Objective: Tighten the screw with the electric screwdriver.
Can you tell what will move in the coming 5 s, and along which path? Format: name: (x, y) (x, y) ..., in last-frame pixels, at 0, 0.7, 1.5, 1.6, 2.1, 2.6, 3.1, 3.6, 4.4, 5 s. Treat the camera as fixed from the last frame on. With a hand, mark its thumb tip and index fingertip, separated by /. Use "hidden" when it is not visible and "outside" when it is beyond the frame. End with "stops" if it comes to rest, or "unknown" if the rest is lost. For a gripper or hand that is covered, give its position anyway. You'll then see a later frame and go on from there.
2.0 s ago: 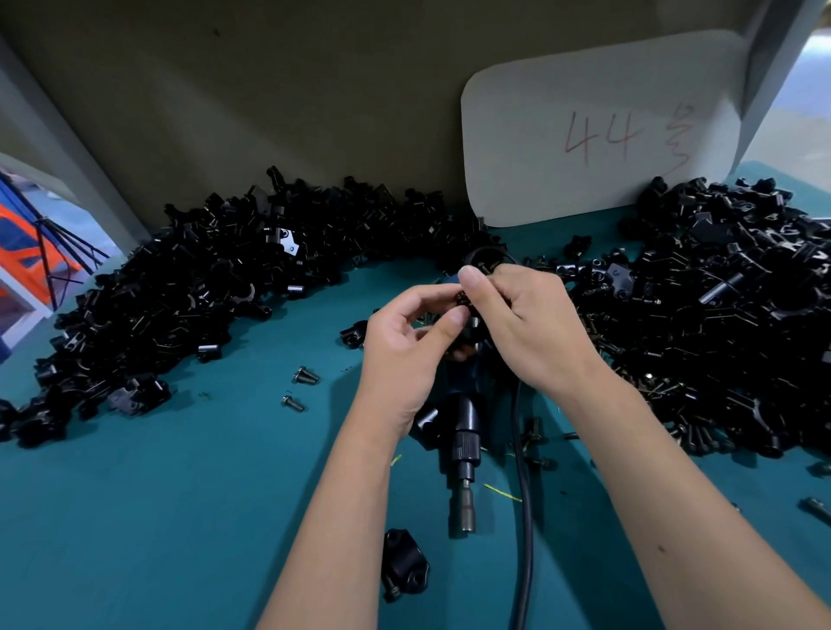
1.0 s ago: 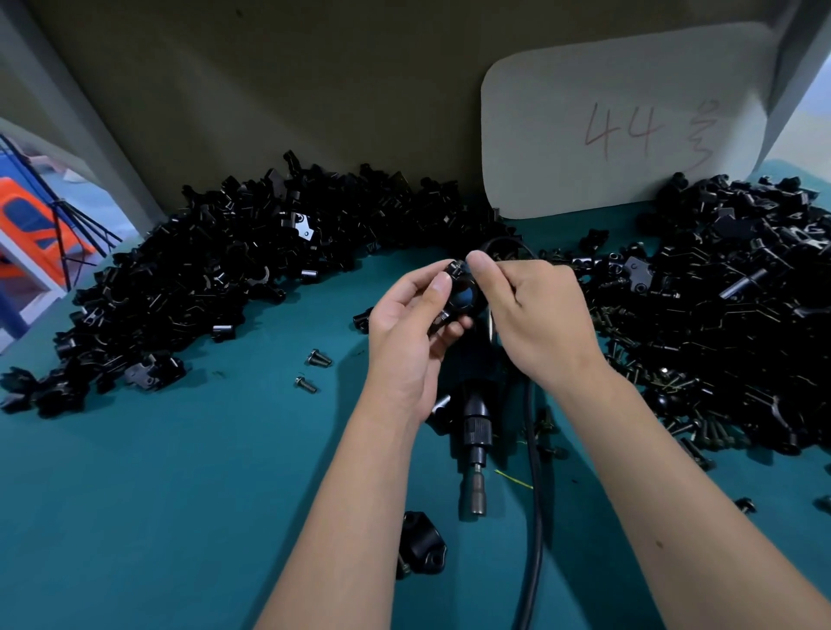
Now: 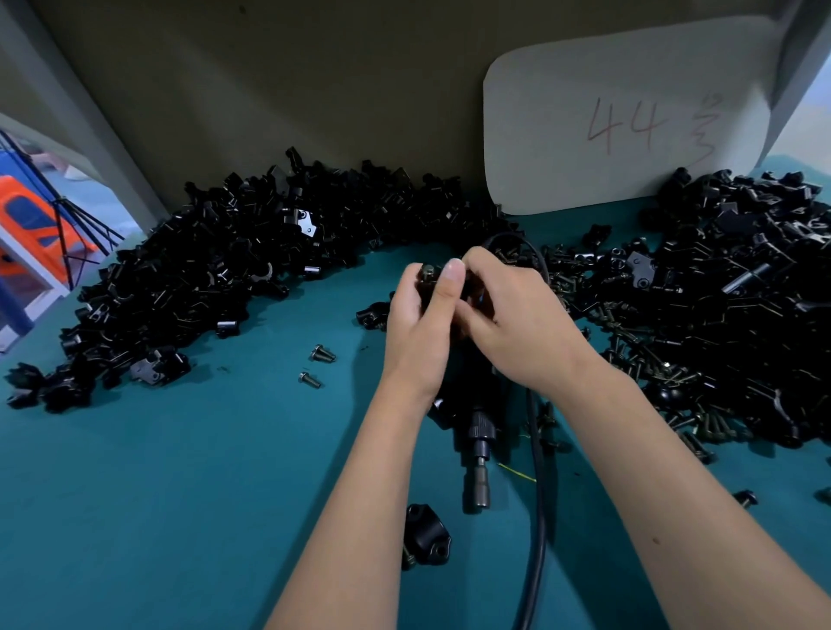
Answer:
blue electric screwdriver: (479, 370) (478, 355) (627, 248) (627, 248) (642, 255) (638, 253) (636, 254) (637, 254) (624, 250) (646, 251)
black clamp assembly with screws: (439, 286) (415, 315) (429, 347) (432, 353) (437, 363) (440, 364) (441, 364) (441, 364) (439, 365) (444, 349)
left hand: (459, 256)/(457, 288) (414, 285)/(410, 309) (436, 329)/(417, 344) (438, 336)/(417, 351) (448, 346)/(423, 353) (450, 348)/(425, 353) (450, 346)/(426, 352) (450, 347)/(427, 353) (449, 349)/(433, 361) (464, 323)/(457, 345)
right hand: (446, 299)/(464, 294) (449, 320)/(505, 305) (655, 180)/(627, 211) (641, 177)/(629, 203) (636, 200)/(646, 218) (626, 211)/(644, 222) (624, 209)/(640, 224) (626, 208)/(641, 223) (613, 205)/(632, 215) (675, 181)/(651, 212)

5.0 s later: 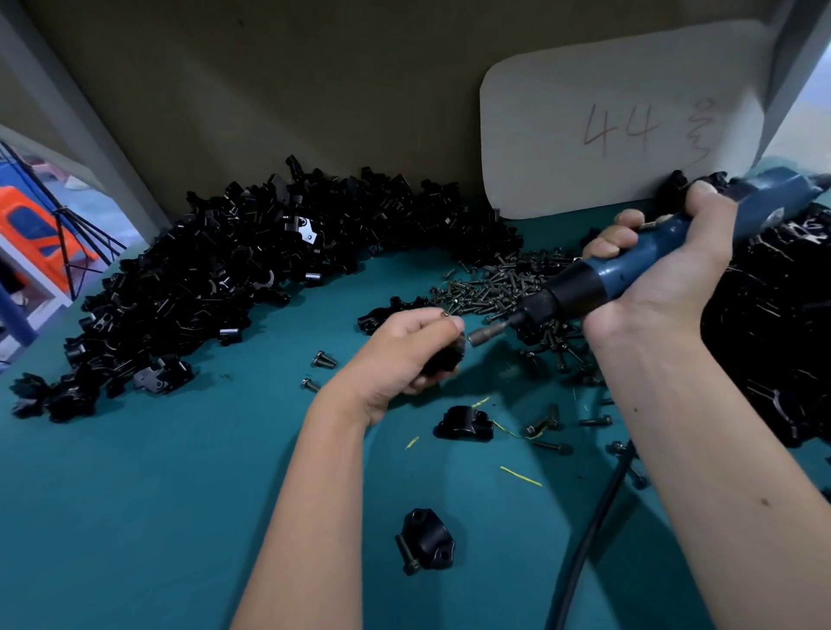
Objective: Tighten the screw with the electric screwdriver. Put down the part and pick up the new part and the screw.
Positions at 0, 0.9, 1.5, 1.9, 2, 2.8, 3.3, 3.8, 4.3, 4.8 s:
blue electric screwdriver: (643, 255) (647, 257) (651, 259) (650, 263) (647, 262) (644, 257) (642, 259) (664, 230) (662, 234) (540, 290)
black clamp assembly with screws: (445, 353) (450, 342) (451, 339) (452, 339) (451, 339) (455, 341) (460, 339) (469, 335) (444, 330) (400, 325)
left hand: (464, 327)/(457, 349) (491, 357)/(458, 355) (489, 350)/(458, 354) (486, 352)/(458, 354) (485, 352)/(454, 354) (491, 351)/(457, 356) (502, 343)/(460, 353) (516, 350)/(481, 354) (473, 329)/(436, 345) (385, 289)/(396, 315)
right hand: (670, 185)/(646, 216) (666, 199)/(672, 222) (656, 211)/(668, 225) (657, 211)/(669, 221) (653, 212)/(664, 223) (651, 210)/(660, 223) (654, 207)/(660, 223) (738, 144)/(683, 174) (683, 158)/(700, 178) (508, 274)/(540, 251)

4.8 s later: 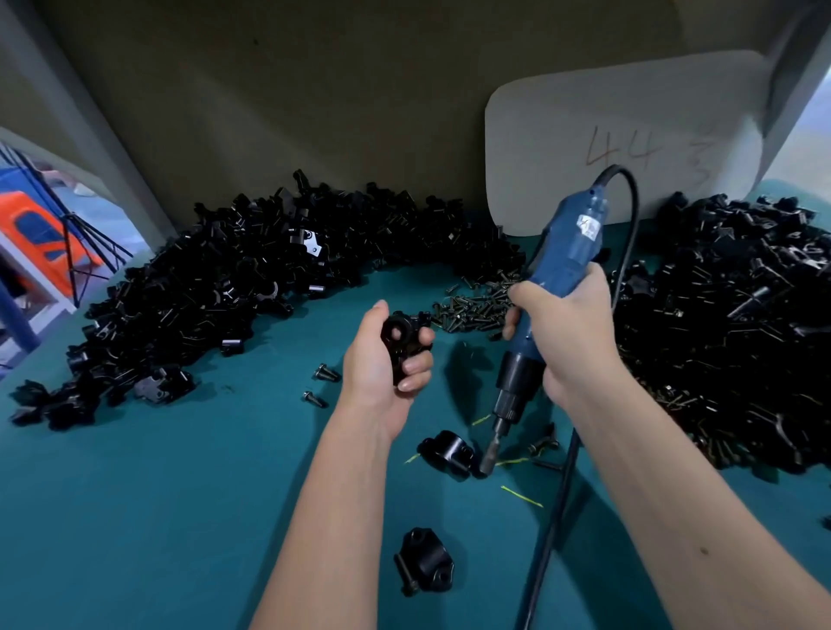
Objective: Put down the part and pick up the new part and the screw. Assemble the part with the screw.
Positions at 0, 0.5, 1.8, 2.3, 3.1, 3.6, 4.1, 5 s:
blue electric screwdriver: (543, 309) (489, 378) (492, 388) stops
black clamp half: hidden hidden hidden hidden (376, 324) (370, 309) (388, 297) (387, 278)
left hand: (389, 305)/(399, 331) (379, 306)/(402, 330) (766, 188)/(755, 246) (529, 254)/(535, 271) (376, 339)/(392, 318) (376, 317)/(369, 298) (373, 304)/(393, 290) (405, 284)/(403, 277)
right hand: (511, 293)/(544, 271) (462, 325)/(498, 324) (798, 226)/(822, 251) (536, 227)/(540, 240) (396, 345)/(396, 317) (411, 287)/(414, 292) (457, 255)/(460, 231) (415, 262)/(426, 272)

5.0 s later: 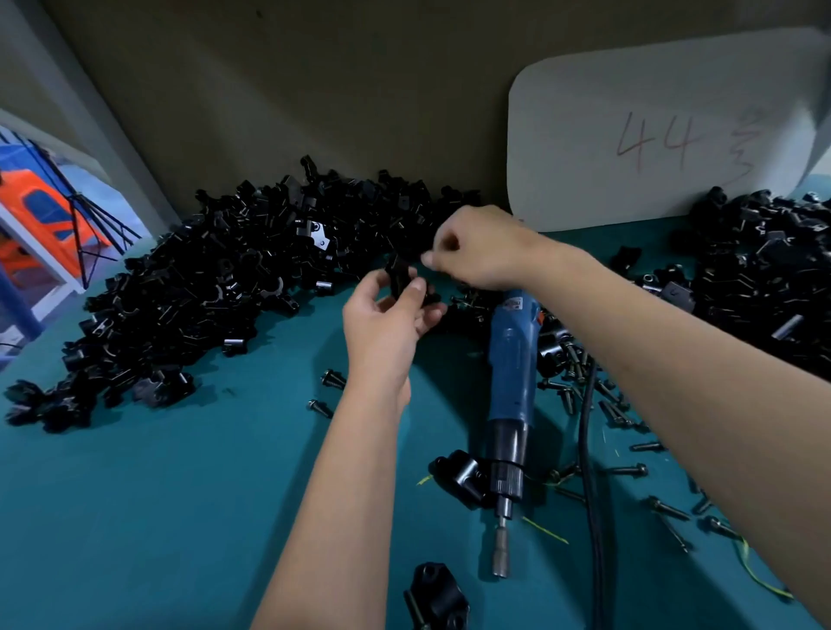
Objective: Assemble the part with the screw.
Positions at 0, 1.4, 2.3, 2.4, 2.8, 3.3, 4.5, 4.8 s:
black clamp half: (399, 279) (365, 306) (423, 302) (429, 307) (441, 321) (411, 308) (488, 319) (493, 319)
black clamp half: hidden (478, 279) (490, 268) (510, 273) (533, 279) (536, 293) (514, 316) (516, 316)
left hand: (418, 285)/(415, 278) (374, 306)/(374, 303) (452, 322)/(431, 285) (458, 317)/(444, 288) (417, 295)/(450, 293) (433, 298)/(431, 281) (491, 311)/(495, 295) (498, 316)/(501, 302)
right hand: (430, 261)/(440, 272) (463, 252)/(454, 264) (508, 267)/(483, 259) (524, 272)/(494, 255) (543, 284)/(517, 254) (540, 299)/(522, 272) (519, 318)/(504, 298) (529, 321)/(514, 296)

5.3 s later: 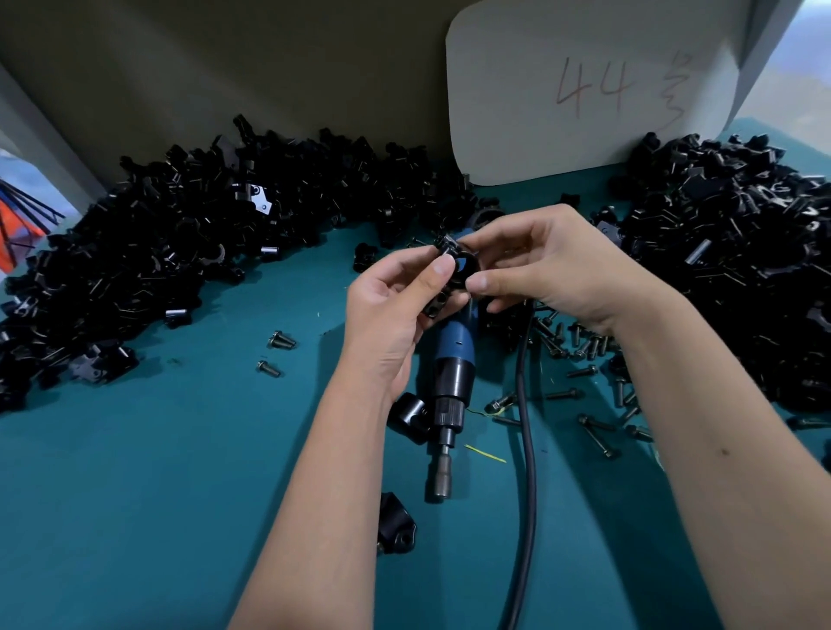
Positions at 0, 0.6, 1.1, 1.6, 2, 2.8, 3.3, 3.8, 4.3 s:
black clamp half: (440, 273) (441, 273) (450, 278) (453, 279) (452, 277) (412, 278) (416, 287) (405, 280) (400, 285)
black clamp half: (464, 266) (466, 266) (475, 273) (478, 274) (477, 272) (432, 276) (433, 278) (420, 268) (415, 283)
metal screw: hidden hidden hidden hidden hidden (422, 251) (457, 262) (459, 256) (449, 237)
left hand: (450, 266)/(448, 258) (450, 255)/(449, 252) (458, 262)/(458, 260) (460, 262)/(460, 261) (455, 260)/(455, 258) (425, 269)/(419, 263) (421, 267)/(417, 269) (430, 275)/(411, 266) (426, 272)/(414, 272)
right hand: (473, 282)/(459, 250) (574, 376)/(564, 361) (569, 397)/(552, 400) (576, 425)/(560, 417) (569, 385)/(572, 383) (436, 249)/(437, 257) (467, 268)/(465, 266) (471, 257)/(461, 254) (453, 215)/(450, 225)

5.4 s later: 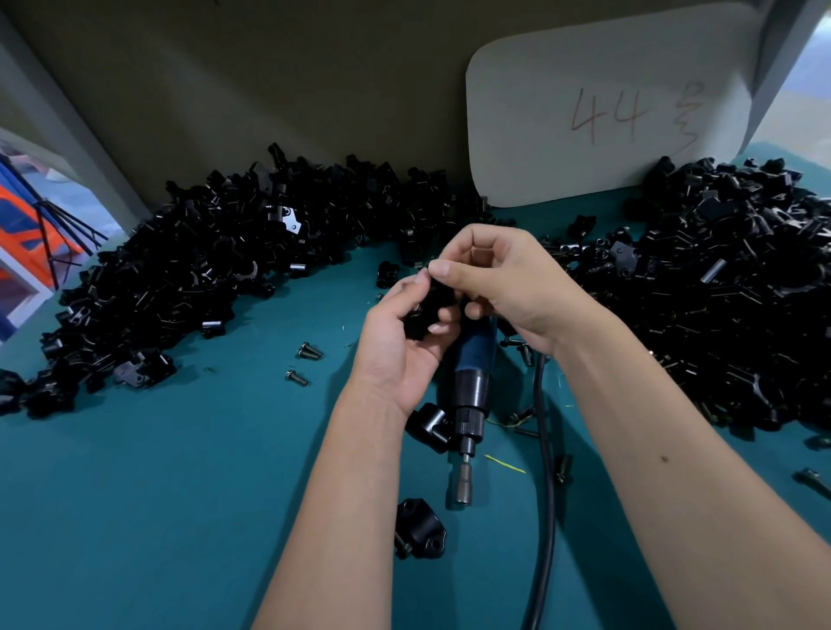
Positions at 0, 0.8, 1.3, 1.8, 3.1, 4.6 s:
black clamp half: (422, 309) (423, 302) (420, 298) (419, 303) (414, 281) (440, 276)
black clamp half: (439, 300) (441, 291) (438, 287) (437, 291) (431, 279) (455, 281)
metal screw: (430, 271) (433, 264) (432, 263) (432, 269) (432, 259) (440, 254)
left hand: (433, 279)/(440, 274) (433, 289)/(445, 281) (428, 281)/(444, 273) (431, 279)/(438, 275) (445, 275)/(422, 263) (430, 265)/(439, 246)
right hand: (433, 266)/(439, 274) (439, 260)/(447, 270) (445, 257)/(432, 261) (441, 257)/(430, 267) (442, 248)/(444, 259) (451, 224)/(471, 271)

